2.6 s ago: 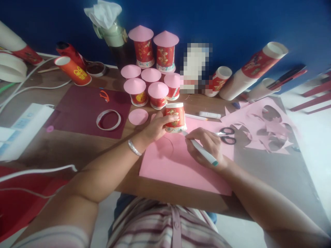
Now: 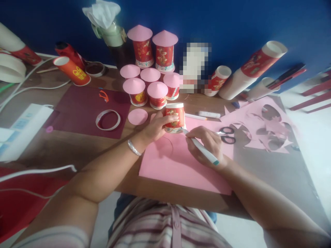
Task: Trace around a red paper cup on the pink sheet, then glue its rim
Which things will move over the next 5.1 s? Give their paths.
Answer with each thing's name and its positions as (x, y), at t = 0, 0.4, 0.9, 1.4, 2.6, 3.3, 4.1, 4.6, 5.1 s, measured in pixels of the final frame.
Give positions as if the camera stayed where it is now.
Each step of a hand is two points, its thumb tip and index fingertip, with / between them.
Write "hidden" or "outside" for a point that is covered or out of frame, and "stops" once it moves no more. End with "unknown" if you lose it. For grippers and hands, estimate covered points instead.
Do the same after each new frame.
white marker with teal end: (203, 149) (203, 148) (202, 149) (206, 155) (202, 151) (204, 153) (200, 134) (200, 135) (197, 136)
left hand: (180, 116)/(177, 117) (182, 116)/(178, 117) (181, 116)/(179, 116) (178, 115)/(180, 113) (178, 115)/(180, 114) (175, 114)/(179, 109) (174, 113)/(180, 108) (179, 113)/(184, 110) (183, 114)/(182, 115)
right hand: (189, 137)/(187, 139) (189, 136)/(187, 138) (189, 136)/(187, 139) (189, 140)/(187, 143) (188, 138)/(185, 140) (188, 140)/(186, 142) (191, 130)/(186, 128) (192, 128)/(187, 130) (189, 130)/(184, 130)

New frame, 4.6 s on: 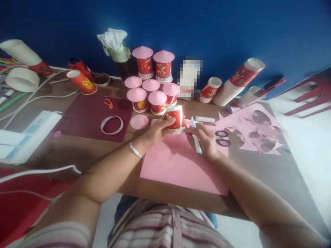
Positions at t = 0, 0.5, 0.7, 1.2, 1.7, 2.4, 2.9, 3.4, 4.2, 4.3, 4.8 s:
white marker with teal end: (196, 138) (193, 139) (196, 136) (199, 133) (202, 143) (199, 149) (199, 149) (201, 150) (194, 151) stops
left hand: (176, 118)/(181, 115) (180, 119)/(179, 120) (175, 118)/(176, 116) (173, 116)/(174, 115) (175, 116)/(173, 115) (176, 117)/(173, 119) (175, 116)/(173, 115) (176, 117)/(174, 118) stops
right hand: (189, 131)/(184, 133) (186, 133)/(182, 133) (188, 131)/(183, 129) (189, 131)/(187, 123) (190, 135)/(187, 129) (188, 139)/(186, 139) (187, 139)/(185, 137) (188, 139)/(186, 141) (182, 141)/(180, 142) stops

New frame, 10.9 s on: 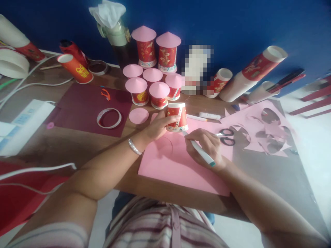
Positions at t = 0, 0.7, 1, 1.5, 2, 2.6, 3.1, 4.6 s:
white marker with teal end: (201, 152) (201, 152) (201, 152) (199, 153) (200, 151) (203, 153) (202, 151) (206, 137)
right hand: (189, 138)/(187, 141) (188, 139)/(186, 143) (188, 138)/(186, 142) (187, 140)/(185, 143) (188, 138)/(186, 141) (189, 140)/(186, 143) (190, 138)/(186, 141) (195, 132)/(190, 129)

